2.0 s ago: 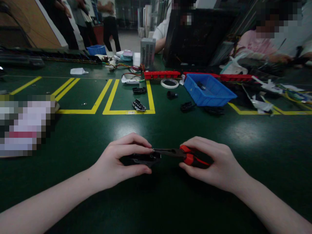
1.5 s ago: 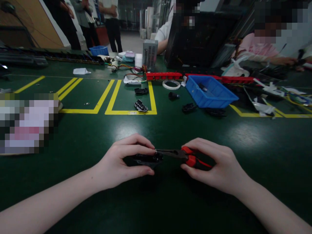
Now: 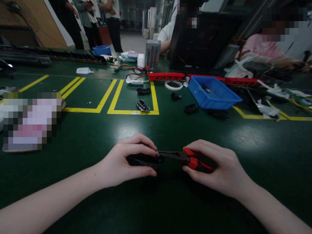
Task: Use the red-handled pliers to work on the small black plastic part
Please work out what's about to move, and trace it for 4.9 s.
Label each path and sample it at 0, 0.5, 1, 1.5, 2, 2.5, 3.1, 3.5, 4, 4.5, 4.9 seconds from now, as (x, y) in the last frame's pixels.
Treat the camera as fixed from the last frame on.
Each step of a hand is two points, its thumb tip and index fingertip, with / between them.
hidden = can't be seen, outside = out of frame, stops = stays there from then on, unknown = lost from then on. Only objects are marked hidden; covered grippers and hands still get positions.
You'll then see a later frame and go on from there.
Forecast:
red-handled needle-nose pliers: (188, 158) (189, 157) (190, 156) (189, 155) (186, 160) (186, 159) (184, 154) (189, 146) (193, 148) (188, 145) (192, 147)
small black plastic part: (146, 160) (146, 159) (147, 159) (146, 158) (145, 163) (144, 163) (144, 165) (146, 166) (142, 163) (145, 166) (150, 168)
left hand: (154, 171)/(160, 157) (154, 170)/(161, 155) (154, 168)/(164, 156) (154, 165)/(162, 152) (152, 171)/(160, 163) (151, 166)/(159, 165) (153, 171)/(158, 168) (153, 171)/(158, 168) (153, 167)/(156, 169) stops
right hand: (186, 164)/(184, 154) (188, 163)/(185, 153) (188, 163)/(185, 153) (188, 162)/(186, 152) (187, 167)/(184, 155) (186, 166)/(184, 151) (183, 161)/(183, 146) (184, 154)/(191, 141) (189, 155)/(198, 141) (202, 151)/(191, 142) (195, 154)/(201, 125)

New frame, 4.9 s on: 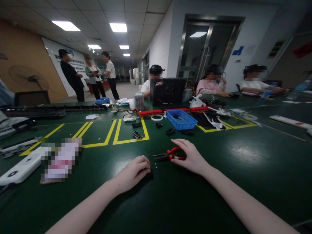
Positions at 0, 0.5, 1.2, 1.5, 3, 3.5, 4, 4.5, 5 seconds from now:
small black plastic part: (146, 172) (148, 172) (145, 164) stops
left hand: (148, 170)/(151, 174) (148, 170)/(151, 173) (148, 168)/(151, 163) (147, 166)/(150, 161) (146, 167)/(150, 161) (146, 167)/(150, 162) (146, 164)/(150, 162) (147, 167)/(150, 163) (147, 167)/(150, 163)
right hand: (173, 159)/(171, 140) (171, 168)/(169, 138) (169, 156)/(173, 146) (169, 158)/(172, 147) (169, 162)/(170, 152) stops

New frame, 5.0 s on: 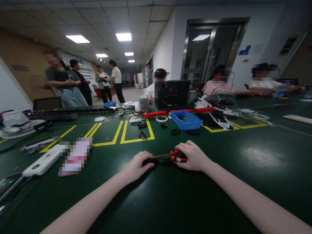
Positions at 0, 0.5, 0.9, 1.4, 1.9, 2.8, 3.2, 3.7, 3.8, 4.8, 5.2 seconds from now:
red-handled needle-nose pliers: (172, 156) (172, 157) (172, 156) (171, 157) (172, 158) (175, 155) (176, 149) (174, 155) (175, 156) (174, 160) (174, 160)
small black plastic part: (150, 162) (149, 162) (150, 163) (149, 161) (150, 162) (152, 161) (159, 163) (160, 167) stops
left hand: (153, 164)/(156, 160) (153, 166)/(155, 161) (153, 166)/(157, 161) (150, 165)/(156, 154) (156, 168)/(157, 154) (157, 168)/(158, 156) (167, 170)/(163, 163) (163, 167)/(161, 167) stops
right hand: (176, 161)/(176, 152) (175, 162)/(175, 153) (177, 162)/(177, 154) (175, 163)/(176, 153) (176, 163)/(174, 152) (180, 158)/(172, 144) (183, 151)/(172, 143) (177, 157)/(172, 153) (177, 158)/(172, 154) (177, 161)/(173, 158) (175, 160)/(173, 157)

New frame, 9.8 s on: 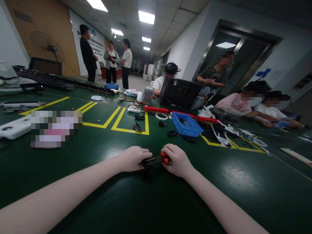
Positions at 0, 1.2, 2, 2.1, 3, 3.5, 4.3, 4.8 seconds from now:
small black plastic part: (147, 163) (146, 164) (147, 165) (147, 164) (147, 165) (145, 157) stops
left hand: (147, 165)/(146, 163) (147, 166)/(146, 162) (148, 167)/(147, 162) (148, 167)/(147, 162) (146, 166)/(148, 162) (147, 159)/(148, 154) (154, 165)/(148, 155) (154, 164)/(145, 157)

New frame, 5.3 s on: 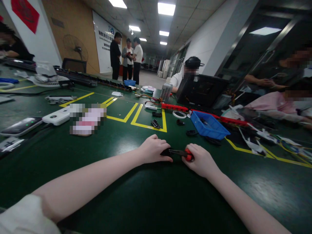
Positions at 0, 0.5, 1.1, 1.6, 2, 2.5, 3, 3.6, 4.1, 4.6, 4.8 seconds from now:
small black plastic part: (166, 153) (166, 154) (166, 153) (166, 154) (166, 155) (167, 155) (167, 156) (167, 160) (165, 151) stops
left hand: (172, 161)/(168, 149) (174, 162)/(164, 155) (173, 163)/(170, 151) (173, 162)/(169, 151) (172, 163)/(167, 152) (175, 163)/(166, 156) (174, 166)/(168, 158) (172, 172)/(171, 161) (172, 159)/(172, 146) (171, 156)/(171, 146) (173, 156)/(173, 146)

